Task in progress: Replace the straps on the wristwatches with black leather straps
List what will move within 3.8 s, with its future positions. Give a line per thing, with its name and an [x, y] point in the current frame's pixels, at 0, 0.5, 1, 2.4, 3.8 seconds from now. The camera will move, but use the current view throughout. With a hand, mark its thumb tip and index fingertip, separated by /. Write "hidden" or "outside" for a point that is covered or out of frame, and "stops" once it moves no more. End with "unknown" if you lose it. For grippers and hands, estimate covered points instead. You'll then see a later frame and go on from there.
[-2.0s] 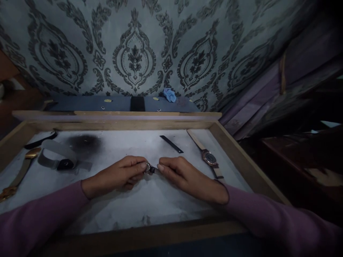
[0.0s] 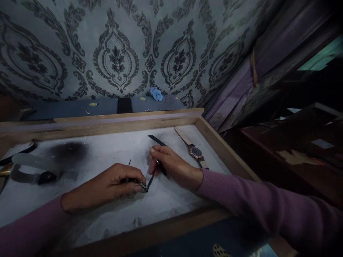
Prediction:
small silver wristwatch with black strap: [144, 187] [144, 187] [134, 166] stops
thin metal pin tool: [157, 161] [159, 161] [156, 144] [161, 137] [156, 144]
left hand: [145, 186]/[143, 195] [146, 185]/[148, 192] [137, 165]/[136, 170] [138, 169]/[134, 176] [138, 169]/[135, 176]
right hand: [149, 149]/[151, 159] [149, 145]/[152, 155] [151, 144]/[153, 153] [156, 138]/[156, 148] [154, 143]/[154, 154]

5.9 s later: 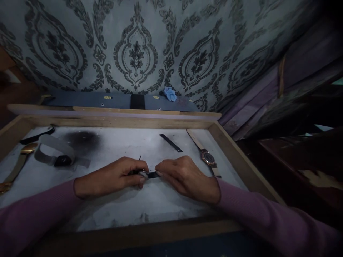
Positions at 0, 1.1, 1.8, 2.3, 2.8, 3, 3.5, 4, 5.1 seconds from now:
small silver wristwatch with black strap: [145, 174] [147, 171] stops
left hand: [148, 179]/[149, 185] [152, 171]/[147, 181] [152, 169]/[146, 180] stops
right hand: [159, 172]/[159, 178] [161, 172]/[167, 180] [160, 170]/[171, 182] [158, 176]/[173, 184] [160, 169]/[168, 181] [159, 169]/[169, 182] [161, 169]/[171, 181] stops

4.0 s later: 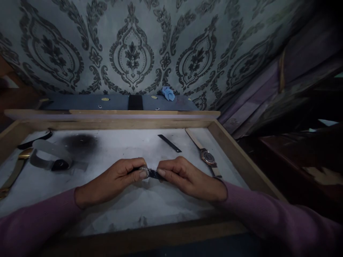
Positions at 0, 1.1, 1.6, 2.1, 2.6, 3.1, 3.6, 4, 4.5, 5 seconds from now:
right hand: [155, 175]/[170, 185] [157, 173]/[170, 185] [157, 173]/[170, 185] [157, 175]/[169, 186] [161, 169]/[156, 168] [163, 173]/[155, 172] [160, 173]/[159, 179] [160, 173]/[161, 180] [159, 175]/[161, 182] [160, 174]/[158, 178]

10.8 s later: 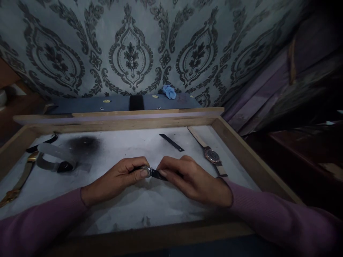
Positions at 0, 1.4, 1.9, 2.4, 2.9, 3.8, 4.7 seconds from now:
right hand: [160, 173]/[161, 179] [161, 173]/[160, 180] [160, 176]/[163, 186] [159, 175]/[164, 183] [161, 171]/[160, 176] [161, 171]/[160, 178] [158, 171]/[164, 181]

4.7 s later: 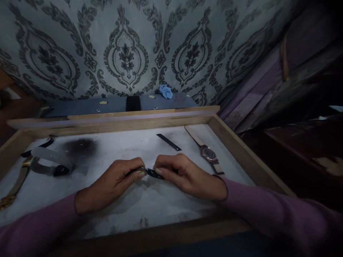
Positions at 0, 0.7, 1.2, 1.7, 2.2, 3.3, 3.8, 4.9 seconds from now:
left hand: [147, 171]/[141, 182] [146, 168]/[144, 179] stops
right hand: [155, 171]/[160, 181] [156, 167]/[156, 173] [156, 168]/[147, 167] [156, 167]/[144, 165] [157, 168]/[144, 168] [155, 169]/[144, 174] stops

